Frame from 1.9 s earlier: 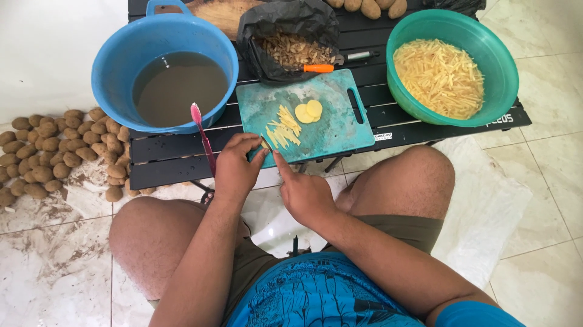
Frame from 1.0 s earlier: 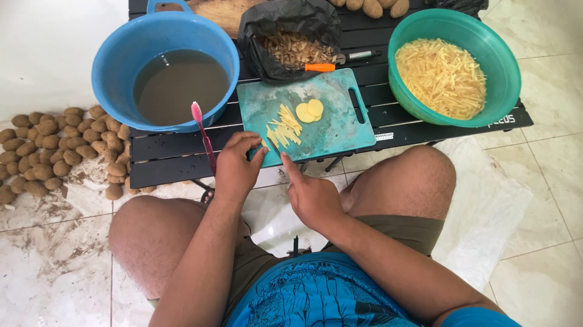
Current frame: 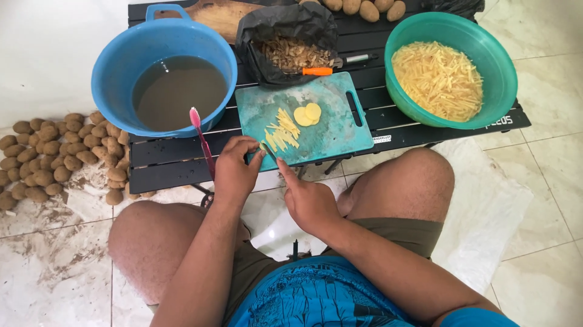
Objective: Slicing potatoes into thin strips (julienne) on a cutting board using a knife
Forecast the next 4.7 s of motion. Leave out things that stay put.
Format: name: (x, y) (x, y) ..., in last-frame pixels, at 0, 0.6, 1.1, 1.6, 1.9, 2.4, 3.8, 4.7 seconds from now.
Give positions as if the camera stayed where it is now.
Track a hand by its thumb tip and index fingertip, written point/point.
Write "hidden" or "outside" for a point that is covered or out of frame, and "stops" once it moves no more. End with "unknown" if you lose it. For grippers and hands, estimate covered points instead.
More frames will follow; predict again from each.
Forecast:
small knife with yellow handle: (276, 160) (267, 153) (274, 160) (273, 162) (275, 160) (276, 160) (268, 156) (290, 162)
right hand: (292, 190)/(280, 161) (279, 183)/(269, 154) (289, 191)/(278, 162) (289, 192)/(277, 164) (291, 192)/(279, 161) (292, 190)/(281, 161) (284, 188)/(271, 159) (298, 175)/(288, 151)

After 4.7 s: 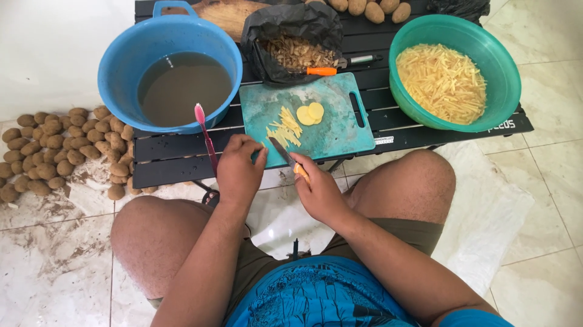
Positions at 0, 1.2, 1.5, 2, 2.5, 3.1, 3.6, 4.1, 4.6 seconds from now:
small knife with yellow handle: (291, 162) (350, 120) (355, 114) (329, 140) (304, 150) (293, 159) (284, 155) (283, 157) (276, 152)
round potato slice: (315, 110) (315, 110) (321, 112) (274, 104) (265, 149) stops
left hand: (263, 151)/(260, 147) (302, 130)/(301, 115) (320, 122)/(318, 107) (271, 111)/(274, 103) (263, 157)/(254, 149) (274, 161)/(264, 144) (271, 159)/(262, 141) (273, 158)/(261, 142) (269, 161)/(261, 145)
right hand: (298, 174)/(289, 150) (362, 126)/(353, 116) (366, 120)/(357, 112) (344, 144)/(337, 122) (316, 159)/(306, 144) (306, 173)/(295, 151) (299, 179)/(286, 153) (296, 185)/(285, 157) (288, 178)/(278, 151)

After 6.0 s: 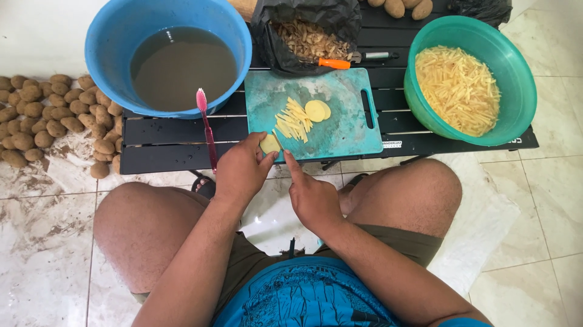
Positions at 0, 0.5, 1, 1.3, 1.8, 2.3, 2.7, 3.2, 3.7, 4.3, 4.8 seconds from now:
right hand: (296, 185)/(288, 152) (293, 181)/(284, 150) (294, 177)/(285, 145) (298, 184)/(289, 152) (300, 179)/(290, 147) (298, 184)/(289, 151) (292, 180)/(282, 148) (297, 184)/(287, 151) (297, 185)/(288, 152) (294, 185)/(285, 151) (291, 173)/(285, 142)

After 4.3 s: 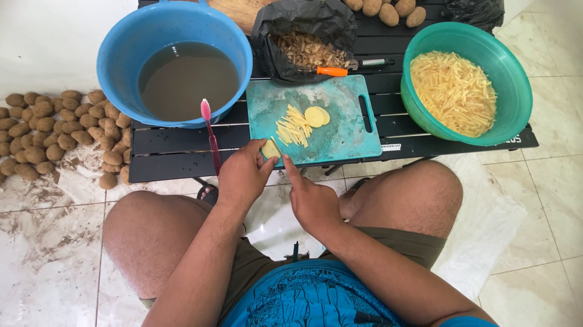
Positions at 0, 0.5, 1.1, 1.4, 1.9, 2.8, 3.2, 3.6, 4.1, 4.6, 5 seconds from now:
right hand: (296, 189)/(286, 156) (292, 177)/(286, 147) (296, 188)/(286, 157) (291, 186)/(282, 156) (296, 188)/(286, 156) (294, 175)/(286, 146) (296, 190)/(286, 159) (291, 187)/(281, 157) (299, 188)/(289, 156) (295, 190)/(284, 160) (289, 185)/(277, 157)

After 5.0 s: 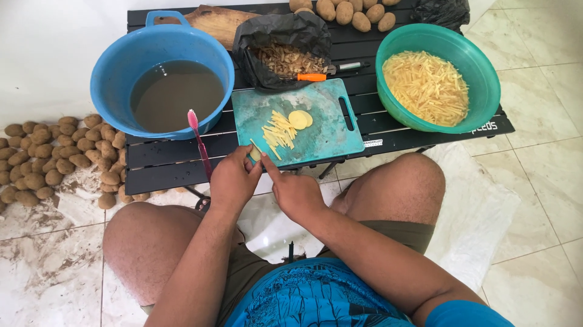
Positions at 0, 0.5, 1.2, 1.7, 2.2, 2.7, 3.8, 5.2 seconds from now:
small knife with yellow handle: (261, 154) (267, 157) (260, 152) (267, 160) (260, 154) (266, 159) (272, 158) (270, 154)

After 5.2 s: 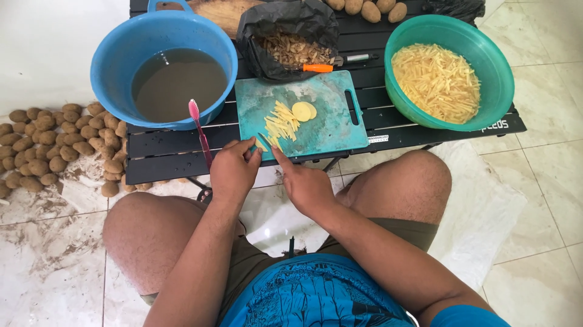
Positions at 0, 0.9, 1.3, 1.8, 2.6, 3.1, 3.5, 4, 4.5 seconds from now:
right hand: (289, 177)/(276, 148) (284, 180)/(271, 152) (280, 167)/(267, 141) (287, 178)/(273, 152) (286, 178)/(273, 151) (280, 174)/(268, 147) (286, 178)/(273, 150) stops

